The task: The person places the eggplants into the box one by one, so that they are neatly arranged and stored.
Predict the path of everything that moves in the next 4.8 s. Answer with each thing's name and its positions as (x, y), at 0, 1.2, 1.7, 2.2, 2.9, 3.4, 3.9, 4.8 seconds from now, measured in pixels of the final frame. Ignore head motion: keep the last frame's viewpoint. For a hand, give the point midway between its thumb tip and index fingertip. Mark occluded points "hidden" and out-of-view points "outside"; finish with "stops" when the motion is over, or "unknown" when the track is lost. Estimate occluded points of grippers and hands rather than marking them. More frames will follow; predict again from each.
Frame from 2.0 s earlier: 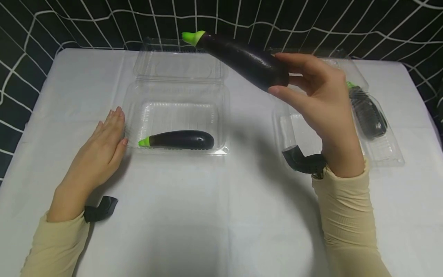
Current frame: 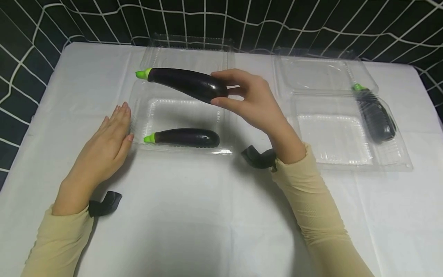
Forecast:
dark purple eggplant with green stem: (185, 82) (184, 111) (185, 116) (184, 118) (184, 119) stops
right hand: (223, 94) (217, 113) (215, 118) (215, 120) (216, 122) (216, 121) (219, 115) (229, 82)

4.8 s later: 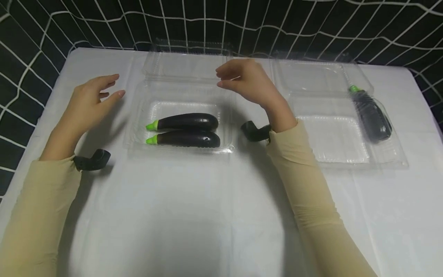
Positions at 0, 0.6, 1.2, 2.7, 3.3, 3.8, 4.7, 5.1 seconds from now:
left hand: (140, 88) (155, 79) (162, 79) (163, 81) (157, 83) stops
right hand: (229, 84) (244, 71) (245, 77) (243, 77) (241, 75) (242, 74) (250, 56) (252, 45)

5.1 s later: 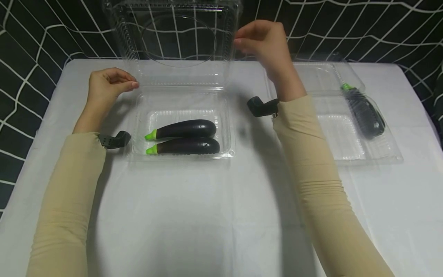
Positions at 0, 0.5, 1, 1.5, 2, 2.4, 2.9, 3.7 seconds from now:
left hand: (154, 88) (154, 89) (155, 88) (152, 86) (150, 85) (145, 80) (130, 61) unknown
right hand: (244, 49) (249, 32) (250, 26) (251, 35) (252, 48) (253, 53) (252, 52) unknown

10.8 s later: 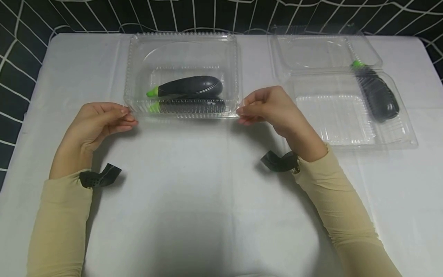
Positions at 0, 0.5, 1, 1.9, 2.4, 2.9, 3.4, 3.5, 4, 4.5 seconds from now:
dark purple eggplant with green stem: (187, 86) (186, 87) (174, 87) (151, 79) stops
clear plastic clamshell box: (183, 77) (183, 78) (171, 76) (143, 70) stops
left hand: (148, 115) (149, 112) (137, 108) (116, 105) (115, 103) (88, 91) (182, 92) (206, 93) (292, 102) (310, 102)
right hand: (248, 113) (246, 111) (244, 111) (246, 106) (249, 102) (273, 95) (314, 95) (322, 95) (360, 95) (392, 97)

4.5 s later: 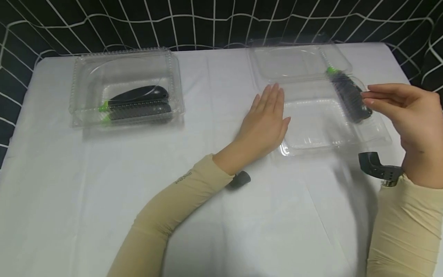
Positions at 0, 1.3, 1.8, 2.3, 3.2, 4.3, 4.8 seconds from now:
dark purple eggplant with green stem: (350, 95) (350, 95) (352, 97) (352, 96) (357, 94) (369, 87) (371, 87)
left hand: (288, 108) (272, 111) unknown
right hand: (362, 99) (359, 108) (352, 107) (353, 108) (356, 108) (371, 104) (369, 102)

